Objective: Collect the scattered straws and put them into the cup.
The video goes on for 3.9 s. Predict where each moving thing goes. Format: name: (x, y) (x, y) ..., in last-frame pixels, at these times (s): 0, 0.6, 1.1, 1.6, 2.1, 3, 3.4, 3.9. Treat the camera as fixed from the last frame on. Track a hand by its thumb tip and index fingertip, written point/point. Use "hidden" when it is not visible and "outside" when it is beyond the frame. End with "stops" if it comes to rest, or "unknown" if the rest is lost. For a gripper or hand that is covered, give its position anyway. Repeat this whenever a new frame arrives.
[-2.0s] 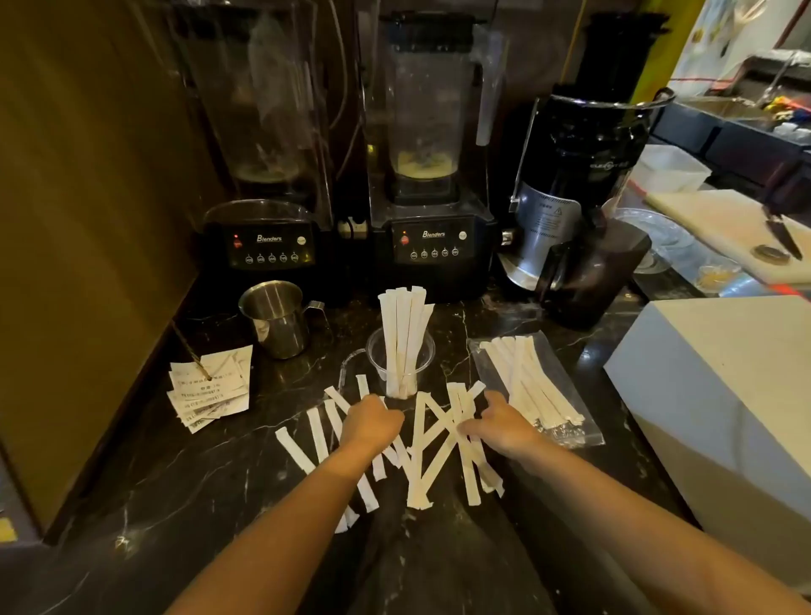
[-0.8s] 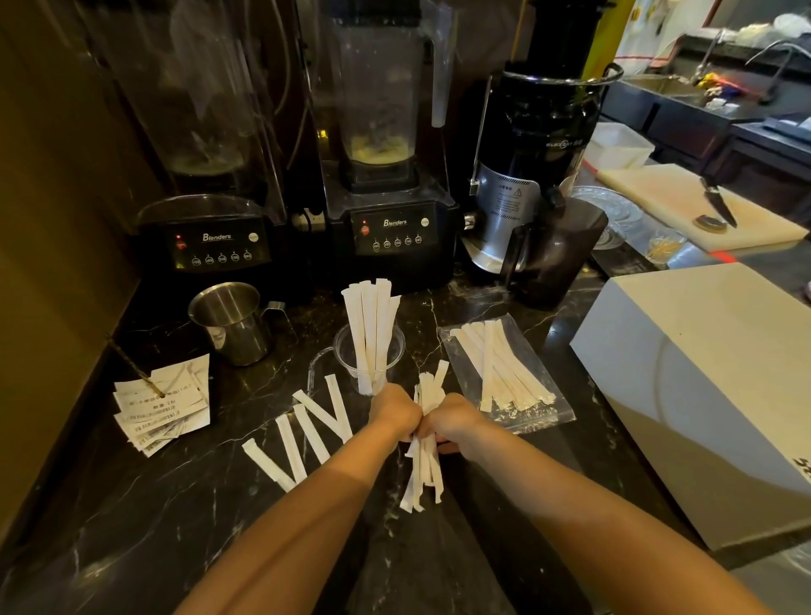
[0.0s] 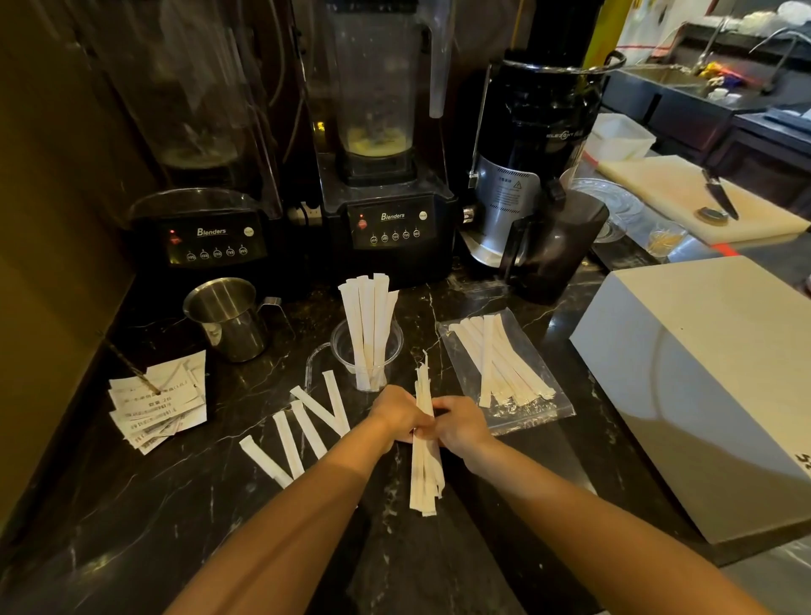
bundle of paper-wrapped straws: (424, 439) (431, 410) (377, 377) (240, 409) (176, 449) (178, 482) (181, 483) (189, 476)
small bunch of paper-wrapped straws: (302, 432) (302, 432) (302, 432) (302, 432) (302, 432) (308, 460) (318, 448) (317, 425)
left hand: (432, 426)/(426, 420) (442, 392)/(447, 386) (381, 336)/(394, 317) (238, 350)/(251, 375) (185, 373)/(196, 408) (196, 410)/(195, 451) (202, 412)/(202, 453) (214, 407)/(209, 444)
right hand: (415, 431)/(421, 406) (424, 401)/(436, 357) (365, 378)/(394, 307) (242, 440)/(252, 372) (245, 462)/(274, 387) (291, 475)/(325, 423) (325, 455)/(329, 433) (315, 425)/(328, 418)

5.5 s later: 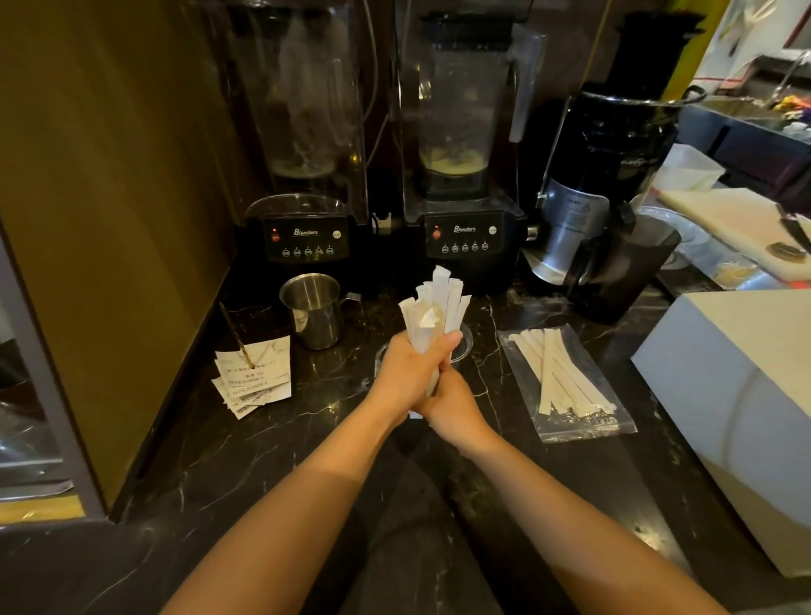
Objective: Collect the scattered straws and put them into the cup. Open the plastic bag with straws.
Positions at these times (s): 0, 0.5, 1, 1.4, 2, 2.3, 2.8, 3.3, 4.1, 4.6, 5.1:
bundle of paper-wrapped straws: (423, 353) (452, 365) (455, 371) (456, 375) (454, 294) (446, 292) (439, 321) (434, 324) (441, 322) stops
small bunch of paper-wrapped straws: (426, 355) (453, 363) (457, 368) (457, 372) (455, 290) (448, 288) (440, 317) (435, 319) hidden hidden hidden
left hand: (454, 331)/(456, 327) (487, 357)/(482, 360) (486, 368)/(482, 345) (483, 376)/(483, 351) (473, 267)/(481, 250) (465, 257)/(469, 246) (448, 289)/(446, 264) (423, 285)/(426, 259) (459, 265)/(447, 227) (568, 305)/(553, 262) (552, 386)/(521, 348)
right hand: (401, 381)/(416, 343) (444, 376)/(430, 373) (445, 390)/(444, 365) (438, 389)/(431, 360) (438, 295)/(426, 294) (431, 288)/(422, 279) (433, 300)/(438, 277) (425, 303)/(432, 266) (468, 282)/(490, 234) (586, 311)/(616, 276) (594, 380)/(624, 360)

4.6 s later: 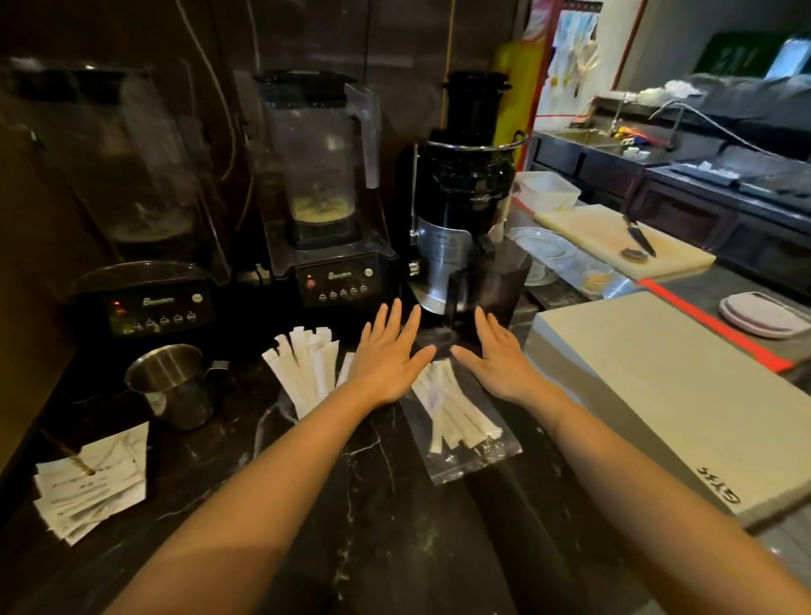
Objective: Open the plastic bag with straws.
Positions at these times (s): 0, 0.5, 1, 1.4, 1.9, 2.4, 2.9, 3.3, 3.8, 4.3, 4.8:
clear plastic zip bag: (457, 415) (457, 415) (450, 413) (449, 420) (447, 411) (442, 413) (432, 433) (416, 450) (416, 450) (419, 447) (430, 434)
batch of white wrapped straws: (452, 404) (452, 404) (448, 404) (448, 411) (444, 409) (439, 416) (430, 447) (414, 488) (413, 488) (416, 483) (432, 462)
left hand: (431, 344)/(415, 302) (439, 423)/(408, 388) (443, 449)/(422, 419) (432, 455)/(432, 443) (419, 413)/(418, 402) (423, 381)/(420, 376) (432, 344)/(430, 342) (436, 368)/(423, 407) (441, 375)/(434, 419) (432, 382)/(437, 410) (437, 371)/(447, 398)
right hand: (450, 346)/(476, 307) (476, 410)/(504, 382) (484, 433)/(498, 401) (484, 449)/(490, 439) (483, 418)/(479, 420) (476, 406)/(481, 401) (447, 410)/(463, 423) (414, 415)/(417, 428) (409, 398)/(407, 425) (424, 396)/(423, 419) (436, 381)/(434, 407)

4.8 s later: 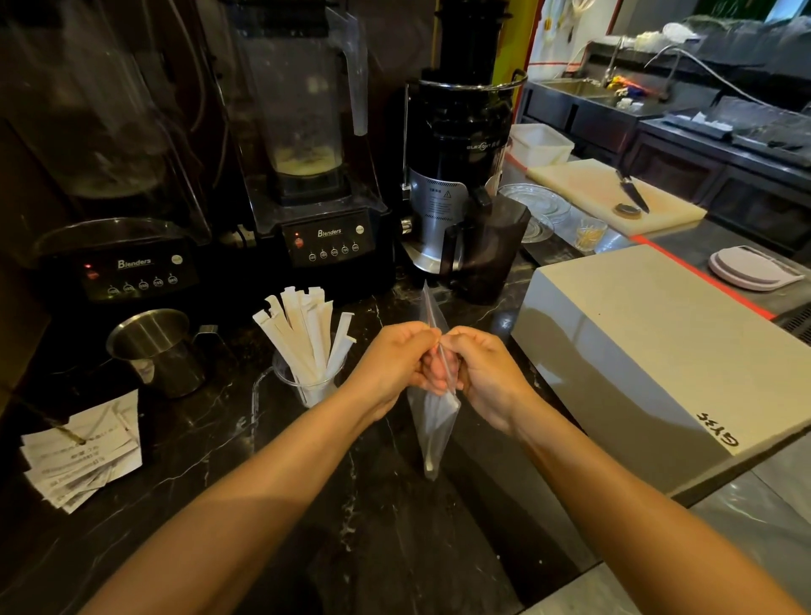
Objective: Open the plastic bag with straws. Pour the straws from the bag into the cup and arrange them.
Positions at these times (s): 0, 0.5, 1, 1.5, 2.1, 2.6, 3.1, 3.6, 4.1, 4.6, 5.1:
clear plastic zip bag: (433, 391) (429, 386) (431, 389) (421, 365) (425, 367) (424, 370) (432, 396) (380, 320) (302, 252) (288, 261) (282, 233)
batch of white wrapped straws: (435, 418) (430, 415) (431, 417) (414, 379) (423, 374) (414, 383) (432, 388) (379, 304) (307, 245) (302, 304) (308, 340)
left hand: (438, 328)/(450, 354) (434, 331)/(445, 359) (426, 336)/(438, 362) (385, 322)/(384, 344) (377, 311)/(370, 337) (418, 313)/(404, 328) (434, 373)/(422, 392) (344, 276)/(374, 283) (310, 231)/(318, 204) (284, 239)/(287, 205) (262, 204)/(277, 191)
right hand: (437, 338)/(437, 364) (434, 341)/(427, 361) (445, 343)/(445, 370) (468, 341)/(473, 366) (484, 341)/(493, 365) (491, 341)/(460, 369) (442, 353)/(398, 349) (386, 282)/(355, 274) (293, 238)/(279, 210) (286, 241)/(278, 194) (306, 214)/(307, 175)

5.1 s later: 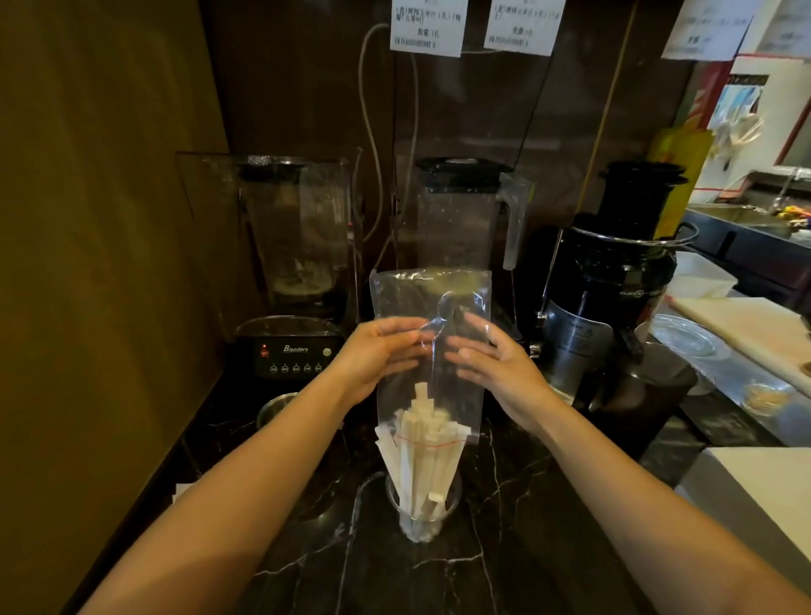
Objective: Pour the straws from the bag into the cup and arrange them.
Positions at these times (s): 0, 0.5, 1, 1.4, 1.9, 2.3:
clear plastic zip bag: (430, 361) (468, 315) (551, 361) (559, 472) (535, 536) (531, 537)
left hand: (419, 332)/(433, 322) (449, 283)/(456, 270) (508, 364)/(504, 352) (529, 471)/(503, 414) (502, 538)/(500, 493) (511, 541)/(495, 498)
right hand: (455, 348)/(461, 310) (503, 328)/(484, 320) (597, 356)/(575, 361) (596, 473)/(597, 450) (569, 543)/(568, 514) (562, 552)/(569, 511)

